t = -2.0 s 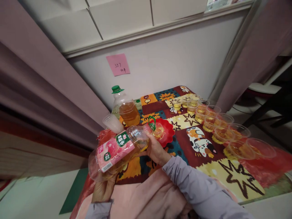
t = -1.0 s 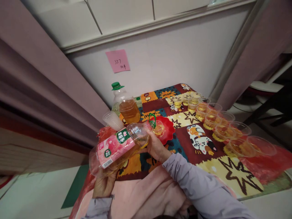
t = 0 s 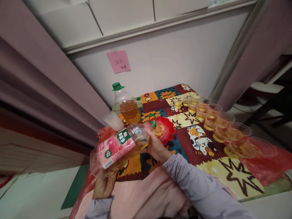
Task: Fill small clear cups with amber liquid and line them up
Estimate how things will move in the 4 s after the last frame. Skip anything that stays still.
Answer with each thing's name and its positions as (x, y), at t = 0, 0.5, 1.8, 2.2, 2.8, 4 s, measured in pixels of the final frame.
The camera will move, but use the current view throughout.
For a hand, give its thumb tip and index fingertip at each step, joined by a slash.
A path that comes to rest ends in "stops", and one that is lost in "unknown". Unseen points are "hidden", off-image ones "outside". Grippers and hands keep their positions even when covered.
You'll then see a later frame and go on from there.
oil bottle with pink label: (121, 148) (122, 148) (127, 146) (127, 144) (124, 145) (121, 147)
left hand: (105, 160)/(104, 150) (105, 161)/(104, 151) (108, 159)/(107, 153) (124, 158)/(106, 137) (124, 158)/(109, 139) (121, 159)/(105, 142)
right hand: (146, 129)/(137, 131) (146, 130)/(136, 132) (144, 133)/(143, 128) (138, 139)/(140, 128) (156, 123)/(149, 122) (154, 131)/(155, 120)

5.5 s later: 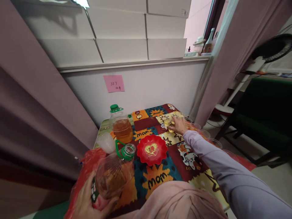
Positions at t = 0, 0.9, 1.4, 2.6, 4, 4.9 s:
oil bottle with pink label: (113, 175) (118, 178) (118, 181) (120, 170) (124, 167) (122, 170)
small clear plastic cup: hidden hidden (109, 144) (153, 147) stops
left hand: (112, 191)/(93, 172) (120, 198)/(94, 180) (122, 203)/(92, 184) (122, 192)/(99, 171) (124, 185)/(105, 164) (96, 192)/(95, 183)
right hand: (170, 127)/(171, 119) (138, 134)/(137, 133) (109, 144)/(108, 146) (156, 148)/(154, 151) (133, 166)/(129, 151) (139, 158)/(136, 145)

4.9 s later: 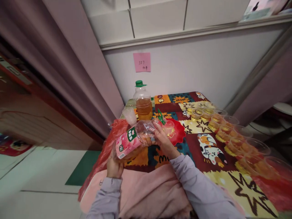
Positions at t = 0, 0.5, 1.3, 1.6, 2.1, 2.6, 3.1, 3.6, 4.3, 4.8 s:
right hand: (153, 131)/(152, 121) (148, 139)/(152, 122) (150, 135)/(151, 121) (156, 127)/(151, 121) (158, 126)/(152, 122) stops

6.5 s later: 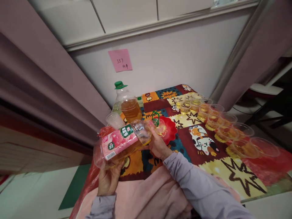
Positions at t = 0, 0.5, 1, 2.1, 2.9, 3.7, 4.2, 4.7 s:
oil bottle with pink label: (125, 141) (125, 141) (126, 141) (126, 141) (125, 141) (126, 141) (126, 144) (121, 148)
left hand: (107, 160)/(107, 147) (106, 160)/(106, 148) (107, 160)/(106, 148) (107, 160)/(107, 147) (106, 160)/(105, 146) (107, 160)/(107, 147) (110, 158)/(111, 150) (90, 165)/(91, 151)
right hand: (149, 126)/(140, 127) (149, 127)/(140, 127) (149, 127)/(140, 127) (149, 126)/(140, 127) (149, 126)/(140, 127) (149, 126)/(140, 127) (144, 132)/(143, 125) (129, 137)/(133, 129)

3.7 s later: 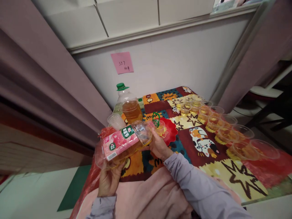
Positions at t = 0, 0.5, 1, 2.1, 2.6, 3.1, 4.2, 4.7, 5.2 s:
oil bottle with pink label: (127, 142) (127, 144) (122, 148) (112, 151) (108, 152) (110, 152) (117, 161) (117, 162) (110, 153)
small clear plastic cup: (162, 130) (162, 130) (162, 130) (159, 127) (187, 108) (186, 108) (192, 116) stops
small clear plastic cup: hidden hidden hidden hidden hidden hidden (116, 124) (115, 124) (157, 130)
left hand: (108, 160)/(108, 147) (111, 159)/(112, 151) (92, 164)/(92, 151) (119, 162)/(98, 136) (118, 161)/(98, 137) (119, 162)/(97, 138) (125, 177)/(96, 151) (125, 178)/(98, 152) (121, 169)/(95, 142)
right hand: (150, 127)/(140, 128) (145, 133)/(143, 125) (130, 137)/(134, 130) (157, 127)/(160, 117) (186, 117)/(191, 106) (188, 116)/(192, 107) (116, 125)/(116, 126) (115, 123)/(116, 124) (159, 126)/(159, 129)

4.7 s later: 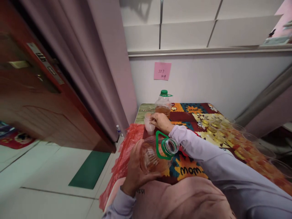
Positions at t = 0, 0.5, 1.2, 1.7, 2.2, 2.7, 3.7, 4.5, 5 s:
oil bottle with pink label: (155, 156) (151, 146) (154, 141) (154, 139) (153, 139) (153, 141) (158, 140) (169, 145) (163, 145)
small clear plastic cup: (150, 121) (188, 138) (189, 139) (189, 139) (186, 139) (192, 140) stops
red scalloped plate: (192, 140) (192, 140) (186, 139) (185, 141) (183, 142) (186, 142) (182, 142) (197, 145) (197, 145)
left hand: (159, 172)/(141, 141) (160, 162)/(139, 132) (159, 155)/(142, 128) (158, 152)/(141, 127) (158, 152)/(141, 126) (159, 154)/(141, 127) (161, 152)/(147, 126) (176, 160)/(162, 131) (143, 150)/(143, 146)
right hand: (150, 121)/(150, 122) (191, 135)/(188, 137) (202, 141)/(203, 139) (200, 141)/(203, 137) (184, 140)/(189, 128) (198, 136)/(202, 131) (198, 141)/(197, 139) (179, 155)/(175, 133) (180, 152)/(180, 131)

